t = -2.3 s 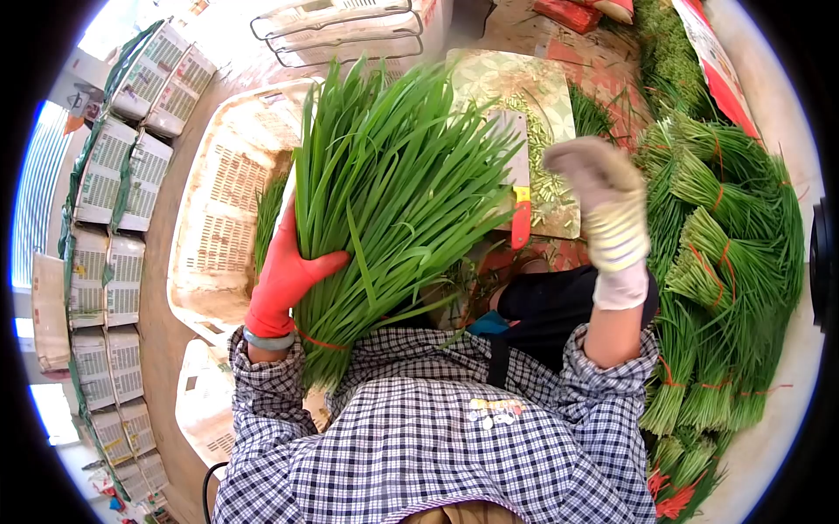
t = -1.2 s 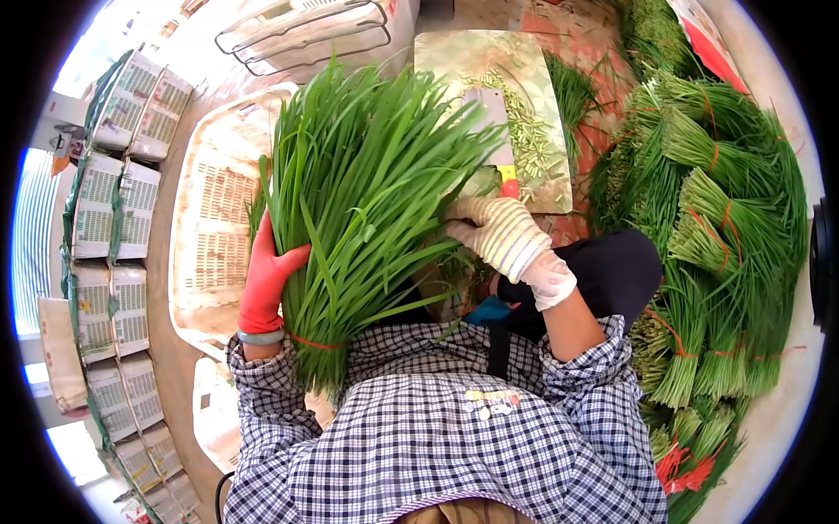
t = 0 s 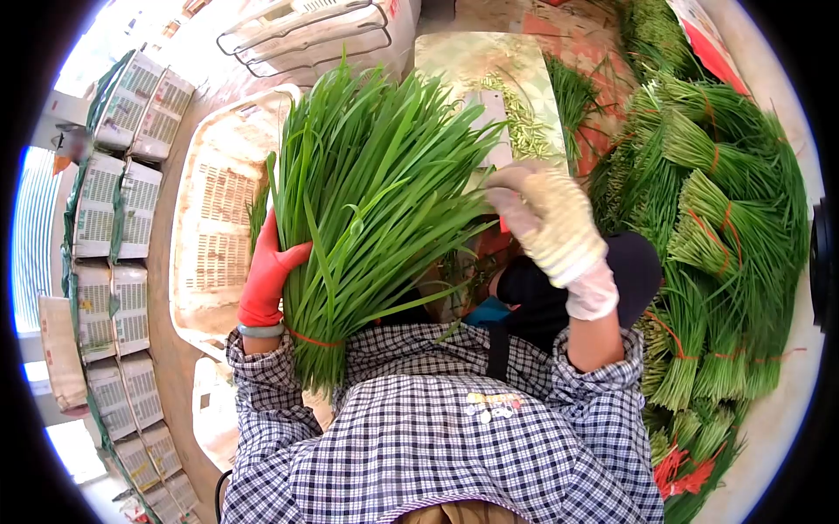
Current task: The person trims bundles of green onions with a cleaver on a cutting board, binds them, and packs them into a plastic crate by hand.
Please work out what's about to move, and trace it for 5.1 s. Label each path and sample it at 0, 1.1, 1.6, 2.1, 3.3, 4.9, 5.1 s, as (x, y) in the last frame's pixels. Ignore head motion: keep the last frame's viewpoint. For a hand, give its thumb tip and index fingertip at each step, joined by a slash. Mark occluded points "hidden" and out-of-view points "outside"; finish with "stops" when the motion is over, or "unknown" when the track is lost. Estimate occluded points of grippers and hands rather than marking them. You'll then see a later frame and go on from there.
tied bundle of green onions: (357, 223) (327, 235) (327, 246) (325, 242) (334, 237) (302, 224) (277, 202)
left hand: (312, 244)/(296, 196) (298, 239)/(277, 199) (284, 236)/(263, 205) (279, 236)/(261, 204) unknown
right hand: (492, 199)/(497, 190) (402, 299)/(402, 253) (379, 310)/(388, 273) (382, 299)/(384, 264) (376, 191)/(379, 188) (320, 254)/(284, 159) (295, 236)/(241, 94)

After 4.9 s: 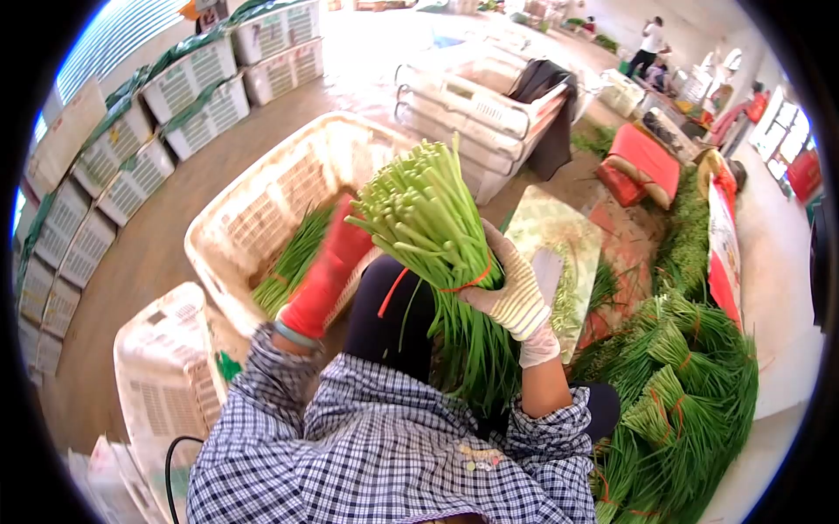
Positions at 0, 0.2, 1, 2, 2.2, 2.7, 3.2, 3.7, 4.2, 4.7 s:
tied bundle of green onions: (459, 269) (495, 250) (511, 223) (477, 236) (468, 235) (463, 236) (461, 234) (453, 233) (463, 223) (541, 263)
red-handled cleaver: (548, 272) (549, 278) (550, 290) (565, 304) (545, 296) (536, 298) (536, 295) (535, 271) (543, 279) (529, 267)
left hand: (337, 261)/(355, 189) (488, 281)/(479, 199) (521, 262)/(570, 211) (523, 288)/(548, 241) (522, 291)/(533, 240) (518, 291)/(522, 264) (523, 290)/(526, 263) (521, 287)/(526, 265) (527, 284)/(541, 254) (483, 329)/(522, 339)
right hand: (457, 296)/(477, 222) (489, 276)/(534, 185) (547, 305)/(557, 293) (562, 332)/(569, 316) (547, 326)/(552, 311) (541, 330)/(541, 324) (540, 319)/(542, 324) (533, 290)/(529, 295) (546, 294)/(553, 295) (574, 289)/(546, 262)

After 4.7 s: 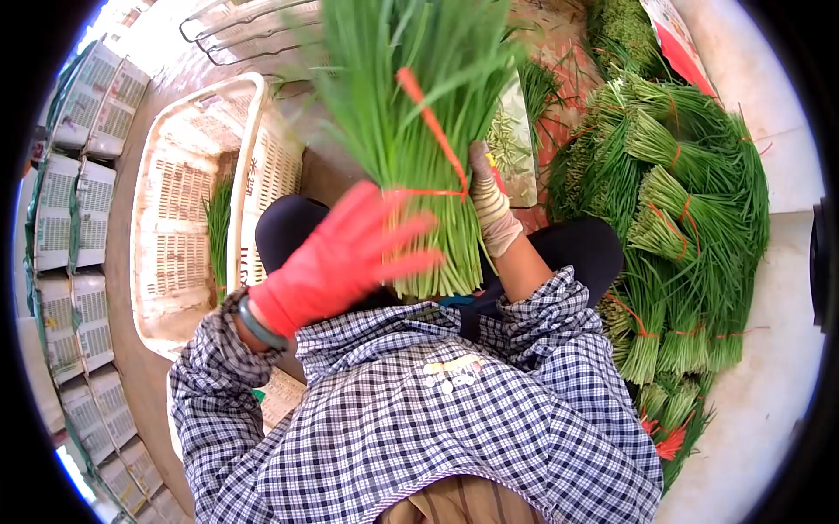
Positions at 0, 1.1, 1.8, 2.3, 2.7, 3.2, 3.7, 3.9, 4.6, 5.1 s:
tied bundle of green onions: (417, 124) (143, 197) (226, 243) (223, 242) (227, 251) (216, 246) (216, 249) (212, 251) (216, 251) (219, 250)
left hand: (379, 261)/(431, 253) (126, 225)/(140, 208) (213, 294)/(205, 283) (211, 290)/(201, 279) (221, 290)/(209, 279) stops
right hand: (479, 140)/(429, 114) (343, 128)/(343, 137) (269, 194)/(292, 175) (257, 191)/(286, 185) (214, 158)/(211, 154) (213, 219)/(218, 213) (214, 227)/(219, 222) (207, 237)/(211, 229) (202, 223)/(202, 221) (218, 219)/(216, 216)

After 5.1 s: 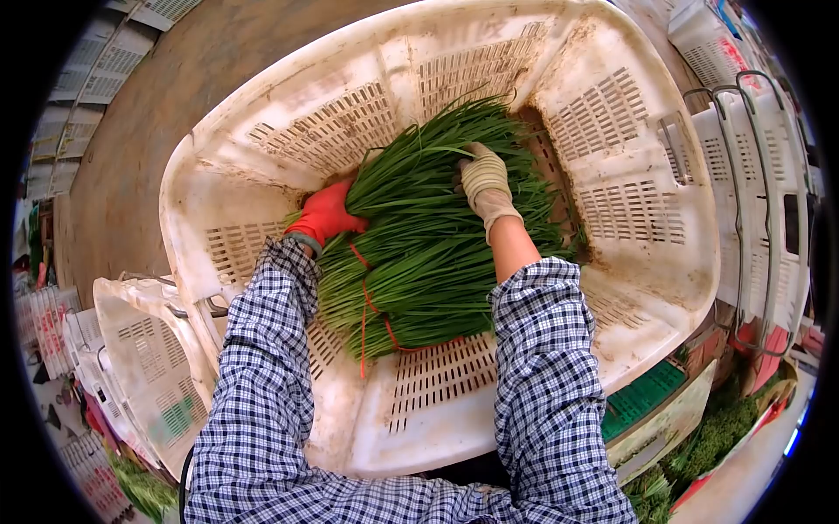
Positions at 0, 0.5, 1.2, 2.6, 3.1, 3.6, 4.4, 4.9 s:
tied bundle of green onions: (409, 170) (409, 169) (410, 167) (505, 265) stops
left hand: (364, 228)/(358, 177) (363, 227)/(357, 175) (364, 226)/(356, 177) (538, 482)/(573, 461) (460, 423)/(465, 404) (422, 394)/(420, 378) (476, 365)/(481, 348) outside/(635, 517)
right hand: (463, 163)/(462, 149) (444, 178)/(446, 168) (442, 163)/(449, 154) outside/(500, 518) (503, 513)/(499, 507) (510, 491)/(503, 489) outside outside

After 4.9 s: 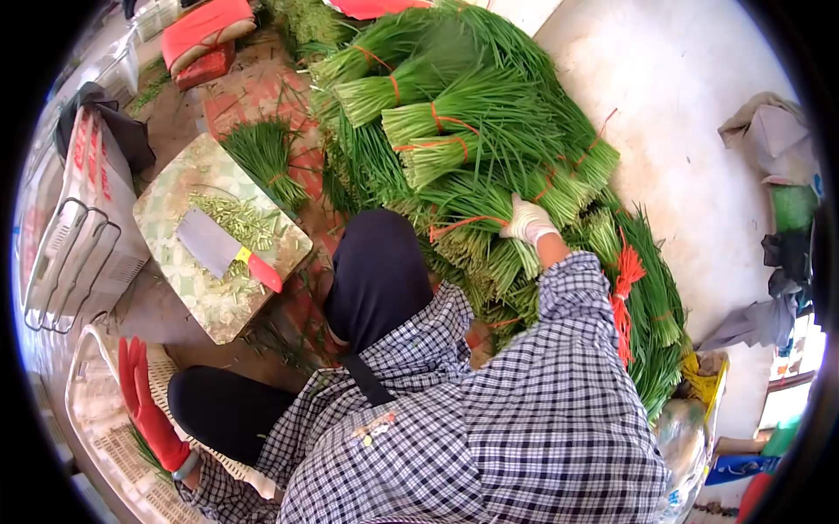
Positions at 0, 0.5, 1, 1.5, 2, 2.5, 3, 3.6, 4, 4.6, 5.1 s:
tied bundle of green onions: (488, 214) (505, 129) (180, 238) (121, 361) (173, 426) (160, 426) (151, 425) (143, 423) (145, 417) (158, 406) (158, 407)
left hand: (141, 371)/(133, 345) (311, 354)/(316, 308) (217, 320)/(244, 278) (130, 401)/(135, 381) (158, 457)/(155, 441) (158, 462)/(154, 447) (159, 454)/(151, 440) (161, 448)/(154, 434) stops
right hand: (503, 237)/(520, 193) (564, 141)/(538, 78) (268, 246)/(258, 256) (176, 344)/(155, 334) (222, 342)/(215, 342) (200, 240)/(195, 209) (134, 336)/(150, 345) (141, 377)/(132, 368) (149, 395)/(145, 383) (135, 301)/(121, 306) (122, 310)/(122, 304)

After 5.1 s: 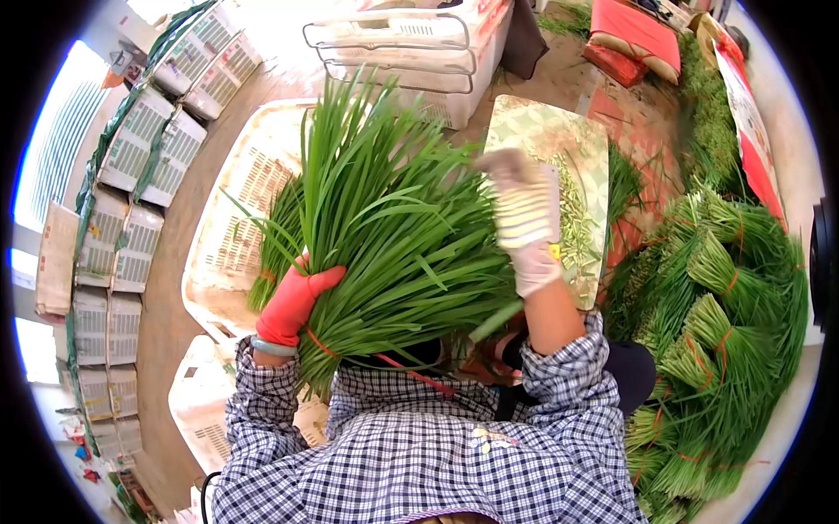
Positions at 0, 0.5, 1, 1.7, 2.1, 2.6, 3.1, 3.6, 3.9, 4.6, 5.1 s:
tied bundle of green onions: (380, 249) (368, 245) (368, 259) (468, 319) (469, 305) (455, 306) (442, 312) (370, 248) (385, 204) (433, 203) (435, 203)
left hand: (338, 270)/(344, 250) (345, 271)/(348, 243) (335, 263)/(341, 251) (354, 332)/(354, 271) (403, 337)/(404, 269) (407, 328)/(413, 288) (351, 285)/(377, 253) (335, 300)/(343, 223) (393, 230)/(370, 98) (493, 227)/(510, 135) (477, 229)/(497, 175)
right hand: (472, 175)/(473, 169) (341, 261)/(343, 248) (489, 440)/(449, 409) (463, 325)/(449, 303) (535, 246)/(519, 239) (701, 266)/(690, 211) (387, 364)/(355, 357) (393, 299)/(372, 119) (441, 265)/(497, 93) (553, 243)/(565, 232) (552, 273)/(570, 232)

